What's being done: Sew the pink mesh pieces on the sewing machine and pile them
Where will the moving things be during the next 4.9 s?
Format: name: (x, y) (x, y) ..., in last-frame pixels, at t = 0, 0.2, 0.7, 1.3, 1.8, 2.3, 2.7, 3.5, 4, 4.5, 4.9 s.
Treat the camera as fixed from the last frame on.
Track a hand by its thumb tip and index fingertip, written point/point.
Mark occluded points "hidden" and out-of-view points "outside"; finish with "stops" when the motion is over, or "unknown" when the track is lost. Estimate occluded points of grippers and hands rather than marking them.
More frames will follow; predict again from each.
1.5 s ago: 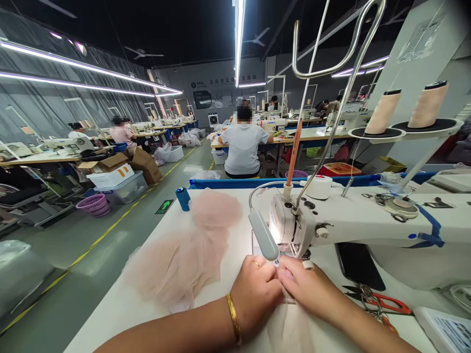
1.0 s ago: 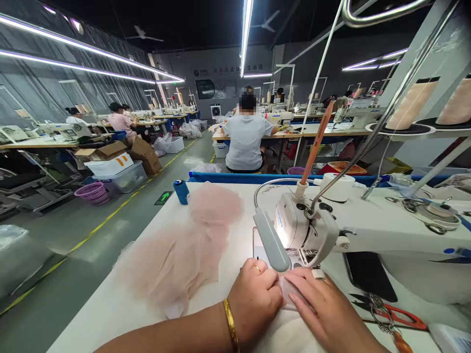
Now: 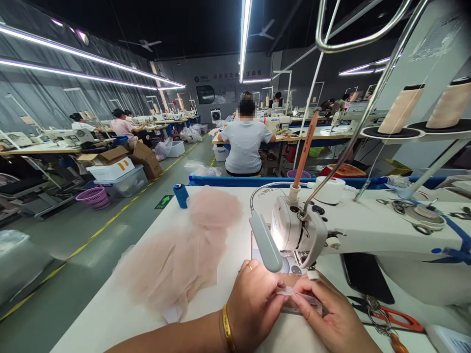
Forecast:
pink mesh piece: (288, 299) (288, 299) (288, 300) (291, 304) (293, 313) (301, 349) (287, 319) (283, 300) (286, 294) (287, 291) (287, 284)
brown cardboard sewing guide: (288, 302) (288, 302) (285, 287) (285, 287) (285, 287) (285, 287) (272, 268) (278, 280) (283, 288) (283, 288) (279, 291)
left hand: (280, 291)/(280, 294) (279, 290)/(280, 294) (280, 290)/(282, 295) (285, 295)/(289, 303) (282, 298)/(288, 305) outside (274, 298)/(273, 297) (280, 296)/(274, 297) (281, 293)/(277, 287) (281, 294)/(277, 288) (268, 290)/(282, 276)
right hand: (295, 293)/(298, 302) (295, 293)/(296, 302) (294, 295)/(297, 306) (296, 299)/(289, 290) (296, 300)/(295, 308) (299, 335)/(316, 350) (282, 282)/(289, 293) (294, 290)/(278, 281) (293, 279)/(283, 273) (296, 283)/(283, 272) (296, 301)/(292, 305)

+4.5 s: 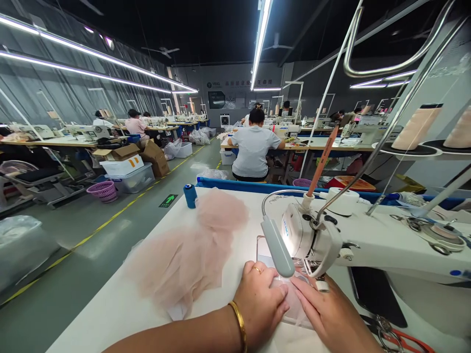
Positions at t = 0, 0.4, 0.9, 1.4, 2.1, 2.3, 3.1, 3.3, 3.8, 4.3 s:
pink mesh piece: (292, 300) (293, 293) (303, 292) (291, 298) (291, 298) (291, 299) (290, 298) (288, 296) (288, 293) (285, 287)
brown cardboard sewing guide: (290, 296) (285, 299) (289, 305) (287, 307) (288, 302) (290, 303) (288, 301) stops
left hand: (287, 303)/(282, 296) (273, 297)/(288, 285) (284, 285)/(283, 285) (281, 296)/(280, 299) (280, 303)/(280, 308) (280, 303)/(281, 309) (280, 303)/(281, 307) (278, 296)/(280, 297) (279, 299)/(277, 304) (277, 287)/(275, 292)
right hand: (303, 293)/(289, 280) (302, 310)/(298, 314) (311, 283)/(295, 268) (304, 304)/(298, 308) (296, 322)/(288, 313) (296, 323)/(291, 317) (295, 314)/(293, 314) (297, 309)/(290, 303) (300, 308)/(292, 304) (298, 299)/(289, 290)

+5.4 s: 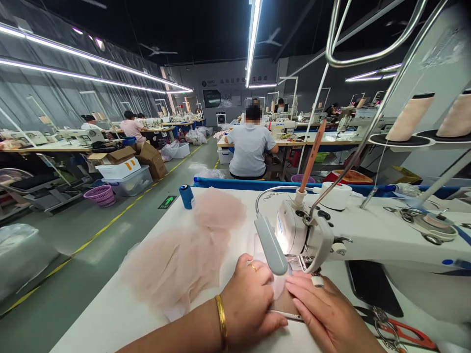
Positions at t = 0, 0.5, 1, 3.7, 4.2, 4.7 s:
pink mesh piece: (280, 282) (284, 290) (283, 287) hidden (214, 218) hidden
pink mesh piece: hidden hidden hidden hidden (185, 275) (274, 318)
left hand: (288, 328)/(266, 306) (284, 322)/(275, 310) (279, 301)/(273, 301) unknown
right hand: (302, 301)/(287, 285) (309, 304)/(292, 304) (306, 299)/(286, 292) unknown

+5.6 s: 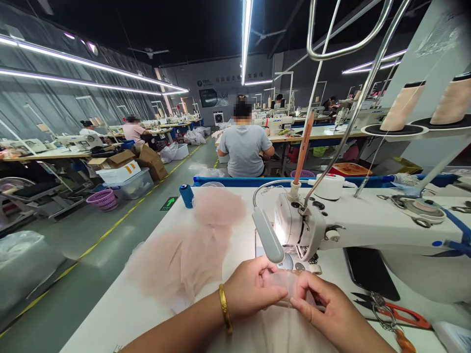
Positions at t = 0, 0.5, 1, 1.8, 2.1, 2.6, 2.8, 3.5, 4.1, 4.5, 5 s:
pink mesh piece: (283, 294) (286, 295) (285, 295) (283, 300) (283, 301) (284, 300) (285, 301) (285, 299) (285, 299) (288, 306) (289, 305)
left hand: (282, 294)/(276, 281) (283, 292)/(275, 295) (286, 294)/(278, 288) (288, 298)/(284, 291) (286, 297)/(279, 293) (292, 297)/(287, 290) (290, 298)/(282, 292) (292, 297)/(282, 293) (292, 296)/(282, 288) (305, 313)/(297, 316) (288, 292)/(280, 285)
right hand: (291, 297)/(300, 307) (291, 282)/(289, 289) (290, 287)/(292, 300) (294, 292)/(293, 304) (295, 292)/(296, 305) (296, 290)/(297, 303) (297, 290)/(294, 300) (296, 289)/(297, 301) (293, 290)/(295, 301) (304, 302)/(306, 317) (289, 273)/(292, 286)

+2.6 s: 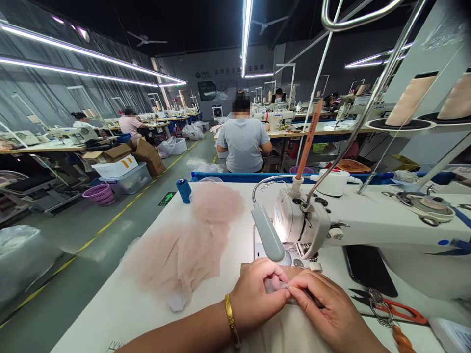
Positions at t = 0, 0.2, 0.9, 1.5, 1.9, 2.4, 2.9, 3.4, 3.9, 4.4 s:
pink mesh piece: (282, 297) (283, 298) (283, 296) (283, 296) (286, 303) (287, 301) (286, 297) (287, 286) (288, 287) (286, 294)
brown cardboard sewing guide: (281, 276) (281, 276) (281, 276) (281, 276) (281, 276) (284, 279) (284, 286) (285, 286) (286, 288) hidden
left hand: (290, 294)/(285, 287) (288, 295)/(280, 289) (290, 294)/(280, 290) (291, 293)/(280, 285) (303, 310)/(296, 314) (285, 288)/(278, 281) (281, 281)/(277, 289) (279, 277)/(280, 277) (279, 276)/(282, 271) (276, 317)/(278, 293)
right hand: (294, 287)/(295, 300) (296, 287)/(292, 297) (295, 286)/(295, 298) (291, 287)/(293, 298) (303, 299)/(304, 314) (287, 269)/(290, 282) (292, 279)/(282, 277) (294, 272)/(281, 267) (296, 269)/(283, 262) (300, 322)/(284, 292)

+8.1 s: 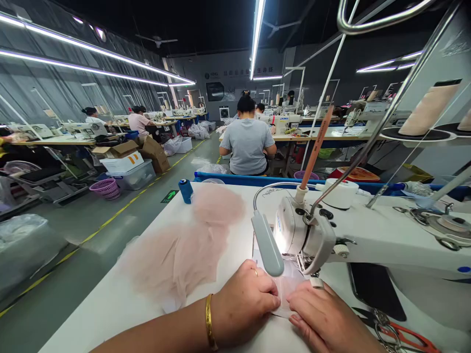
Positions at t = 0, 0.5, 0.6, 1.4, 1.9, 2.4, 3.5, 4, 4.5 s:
pink mesh piece: (286, 289) (283, 285) (283, 286) (282, 283) (280, 276) (279, 293) (283, 296) (282, 290) (279, 283)
left hand: (270, 304)/(275, 310) (273, 290)/(273, 293) (273, 291)/(273, 295) (272, 278)/(270, 283) (273, 277)/(270, 271) (294, 349)/(268, 309) (275, 300)/(269, 296) (272, 291)/(269, 298) (271, 289)/(266, 299)
right hand: (295, 309)/(298, 322) (298, 298)/(287, 298) (297, 298)/(285, 293) (293, 290)/(282, 273) (292, 288)/(283, 267) (297, 303)/(276, 291) (304, 296)/(282, 282) (305, 296)/(281, 286) (302, 297)/(282, 287)

